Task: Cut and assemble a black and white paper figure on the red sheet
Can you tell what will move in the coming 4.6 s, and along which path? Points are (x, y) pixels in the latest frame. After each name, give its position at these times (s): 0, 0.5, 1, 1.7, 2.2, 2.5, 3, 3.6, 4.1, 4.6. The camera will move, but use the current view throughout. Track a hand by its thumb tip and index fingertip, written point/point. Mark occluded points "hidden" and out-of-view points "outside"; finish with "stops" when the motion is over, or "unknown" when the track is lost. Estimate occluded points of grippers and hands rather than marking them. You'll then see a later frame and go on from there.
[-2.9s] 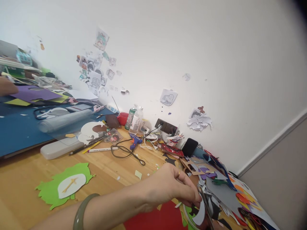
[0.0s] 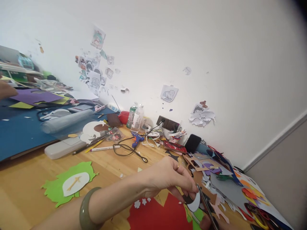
small curved white paper template: (195, 203) (195, 203) (195, 191) (190, 186) (190, 189) (190, 189) (190, 188) (189, 190) stops
left hand: (195, 190)/(197, 192) (194, 190)/(197, 191) (199, 183)/(193, 182) (194, 180)/(189, 177) (190, 173)/(189, 182) (191, 187)/(188, 186) (188, 183)/(187, 184) (187, 188)/(189, 189) (190, 193)/(191, 192) (193, 193)/(190, 191)

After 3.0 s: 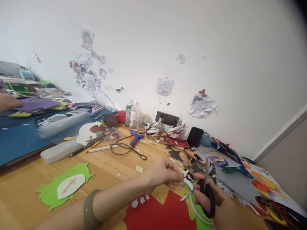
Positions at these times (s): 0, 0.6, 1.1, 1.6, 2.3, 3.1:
left hand: (185, 179)/(184, 180) (184, 185)/(188, 186) (188, 190)/(189, 189) (191, 190)/(188, 187) (188, 185)/(188, 190) (169, 155)/(170, 162)

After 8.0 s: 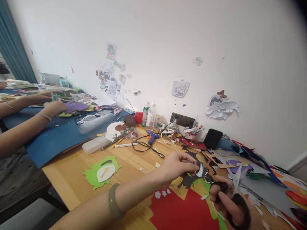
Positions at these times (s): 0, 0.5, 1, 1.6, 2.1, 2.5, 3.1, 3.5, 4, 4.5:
black-handled scissors: (236, 195) (226, 194) (229, 195) (230, 196) (232, 198) (232, 199) (232, 199) (233, 199) (230, 198) (231, 194)
small curved white paper template: (201, 170) (207, 186) (211, 192) (213, 194) (212, 194) (212, 193) (213, 194) (214, 196) (212, 192) (212, 185)
jagged black paper scrap: (191, 178) (202, 198) (211, 209) (215, 214) (216, 217) (215, 215) (216, 216) (217, 218) (216, 217) (214, 203)
left hand: (201, 168)/(198, 168) (209, 185)/(206, 181) (208, 185)/(211, 185) (208, 189)/(210, 191) (208, 190)/(208, 190) (207, 188)/(208, 191) (212, 195)/(210, 191) (214, 192)/(211, 195) (214, 189)/(210, 192) (210, 181)/(208, 185)
right hand: (216, 189)/(219, 179) (209, 190)/(212, 180) (211, 190)/(214, 181) (213, 189)/(216, 180) (213, 191)/(216, 183) (213, 193)/(217, 182) (213, 191)/(217, 182) (213, 193)/(217, 182) (213, 191)/(215, 181) (213, 190)/(216, 180)

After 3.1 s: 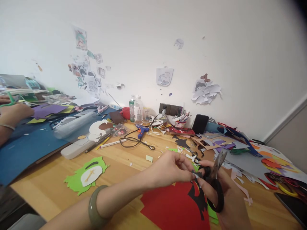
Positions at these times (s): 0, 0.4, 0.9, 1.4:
small curved white paper template: (196, 177) (197, 179) (196, 176) (196, 169)
jagged black paper scrap: (199, 197) (200, 199) (200, 198) (198, 186)
left hand: (195, 179)/(194, 175) (197, 176)/(195, 178) (197, 173)/(194, 176) (193, 165)/(193, 170)

